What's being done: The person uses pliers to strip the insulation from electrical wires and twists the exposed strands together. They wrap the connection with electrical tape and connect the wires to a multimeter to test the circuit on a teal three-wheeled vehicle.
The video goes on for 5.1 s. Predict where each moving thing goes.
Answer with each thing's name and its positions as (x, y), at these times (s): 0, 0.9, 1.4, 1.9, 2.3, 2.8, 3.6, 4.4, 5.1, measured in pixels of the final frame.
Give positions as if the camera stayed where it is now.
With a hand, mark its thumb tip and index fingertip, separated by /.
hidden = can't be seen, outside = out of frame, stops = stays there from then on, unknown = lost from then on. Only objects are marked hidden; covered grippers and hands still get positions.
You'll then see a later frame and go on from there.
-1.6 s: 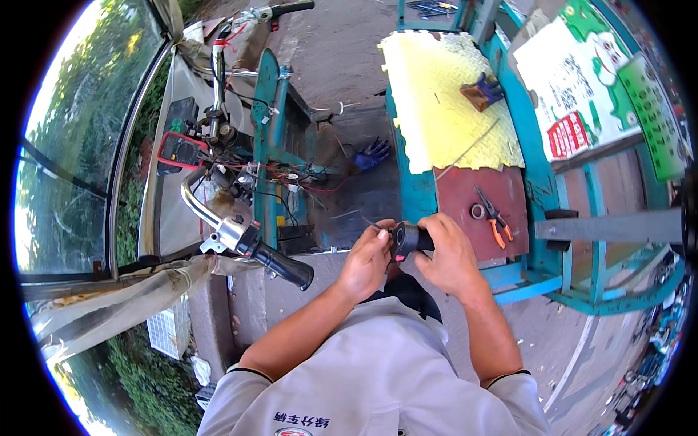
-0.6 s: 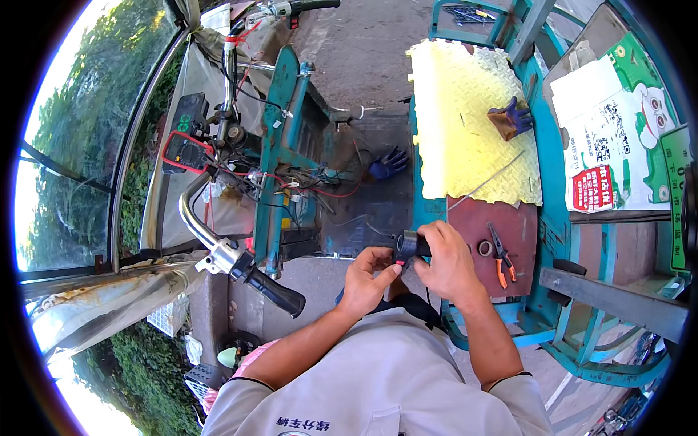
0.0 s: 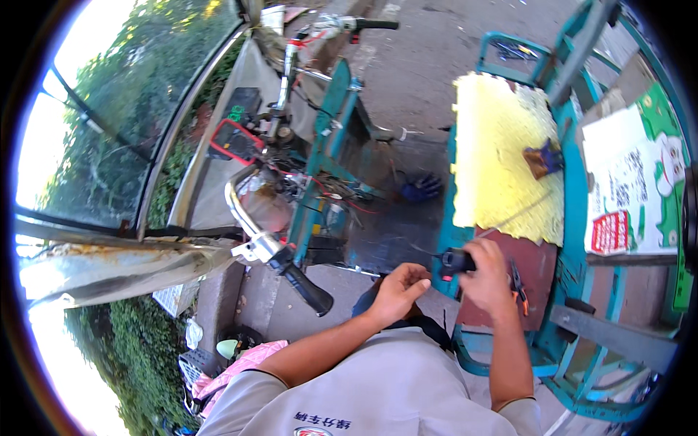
black throttle grip: (461, 262) (504, 227) stops
left hand: (425, 283)/(424, 272) (335, 219)/(332, 212) (331, 212)/(332, 206) (324, 212)/(329, 206) (322, 212)/(329, 206) (329, 213)/(332, 206) (335, 210)/(337, 205) (344, 213)/(343, 208) (344, 214)/(342, 208)
right hand: (466, 272)/(467, 250) (506, 241)/(502, 217) (444, 230)/(445, 216) (340, 212)/(340, 202) (340, 219)/(336, 208) (340, 215)/(339, 206) (343, 200)/(344, 201) (350, 204)/(345, 197) (353, 203)/(351, 202)

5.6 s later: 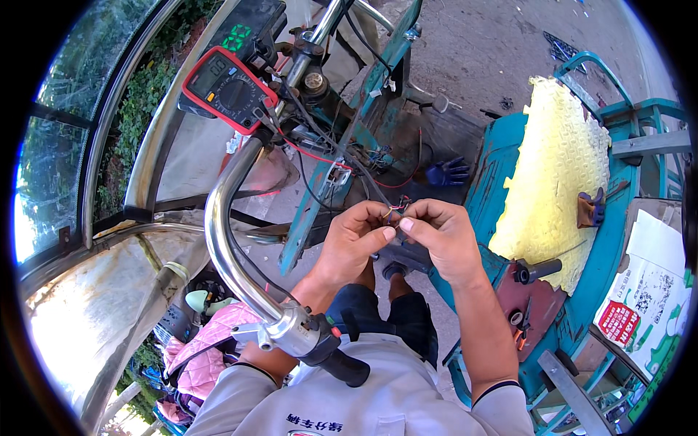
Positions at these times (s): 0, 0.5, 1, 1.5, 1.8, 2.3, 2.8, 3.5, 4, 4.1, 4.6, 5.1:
left hand: (392, 234)/(392, 217) (395, 231)/(395, 212) (388, 231)/(396, 211) (378, 228)/(388, 204) (381, 222)/(388, 200) (391, 228)/(392, 209) (390, 230)/(392, 207) (394, 236)/(390, 200) (392, 232)/(384, 193) (389, 231)/(384, 192) (391, 234)/(384, 200) (396, 233)/(387, 207)
right hand: (405, 220)/(403, 222) (415, 224)/(416, 223) (390, 225)/(395, 222) (394, 220)/(396, 216) (399, 221)/(402, 214) (400, 216)/(401, 221) (402, 222)/(404, 220) (403, 214)/(405, 214) (399, 206)/(394, 211) (398, 205)/(393, 210) (397, 218)/(399, 219) (414, 222)/(416, 220)

